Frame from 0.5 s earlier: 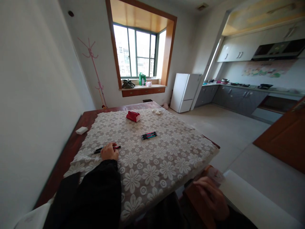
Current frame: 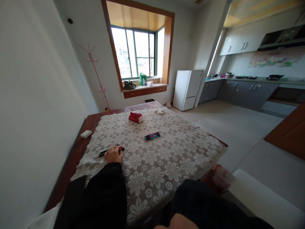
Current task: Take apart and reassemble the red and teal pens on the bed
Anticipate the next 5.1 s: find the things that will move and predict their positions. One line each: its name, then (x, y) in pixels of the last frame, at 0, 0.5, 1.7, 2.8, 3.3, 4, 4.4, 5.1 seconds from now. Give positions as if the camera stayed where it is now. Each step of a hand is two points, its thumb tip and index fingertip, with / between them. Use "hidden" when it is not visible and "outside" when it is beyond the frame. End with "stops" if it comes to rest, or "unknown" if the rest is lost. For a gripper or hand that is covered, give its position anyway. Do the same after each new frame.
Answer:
teal pen: hidden hidden (121, 149) (131, 145) (133, 144) (136, 147) stops
left hand: (121, 151)/(122, 148) (116, 153)/(117, 147) (115, 151)/(119, 148) (126, 148)/(127, 146) (127, 148)/(127, 147) (131, 150)/(130, 150) (131, 150)/(132, 151) (130, 150)/(132, 153)

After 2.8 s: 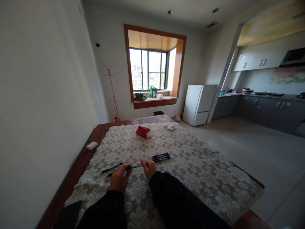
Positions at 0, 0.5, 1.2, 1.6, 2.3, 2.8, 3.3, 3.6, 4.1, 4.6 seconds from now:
teal pen: (136, 167) (138, 167) (141, 170) (141, 172) (142, 170) (140, 170) (140, 171) (139, 171) (140, 168) (148, 163)
left hand: (131, 169)/(131, 167) (131, 171)/(132, 169) (135, 173)/(134, 173) (135, 174)/(136, 175) (135, 173)/(136, 177) (137, 175)/(136, 173) stops
right hand: (142, 160)/(146, 168) (142, 160)/(146, 168) (144, 164)/(150, 172) (143, 165)/(150, 173) (143, 165)/(148, 175) (143, 165)/(147, 175) (142, 166)/(146, 173) (141, 165)/(146, 172) (142, 166)/(145, 167) (146, 161)/(146, 163)

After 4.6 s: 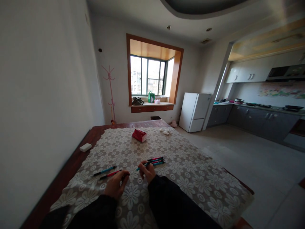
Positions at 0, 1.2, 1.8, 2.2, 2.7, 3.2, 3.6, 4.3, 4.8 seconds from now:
teal pen: (142, 166) (143, 167) (143, 167) (140, 173) (137, 181) (135, 177) stops
black pen grip tip: (125, 175) (121, 175) (118, 174) (127, 174) (125, 178) stops
left hand: (128, 177)/(129, 175) (123, 177)/(124, 171) (121, 174)/(123, 171) (124, 178)/(129, 178) (124, 179)/(129, 177) (125, 181)/(129, 179) (126, 180)/(128, 179) stops
right hand: (140, 164)/(140, 167) (138, 168)/(142, 174) (137, 168)/(139, 175) (136, 173)/(137, 174) (133, 187)/(136, 180) (138, 178)/(136, 177) (140, 179)/(139, 176) (142, 177)/(141, 175) (142, 177)/(140, 175)

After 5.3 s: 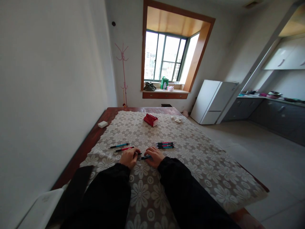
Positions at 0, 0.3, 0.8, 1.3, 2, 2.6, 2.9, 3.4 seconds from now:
left hand: (137, 155)/(140, 153) (136, 155)/(141, 153) (135, 156)/(142, 153) (135, 156)/(142, 152) (142, 161)/(141, 157) (134, 158)/(140, 152) stops
right hand: (147, 160)/(144, 156) (145, 162)/(144, 160) (141, 164)/(141, 162) (142, 162)/(141, 161) (148, 155)/(146, 154) (145, 161)/(144, 158) (144, 160)/(143, 158) (151, 155)/(146, 153)

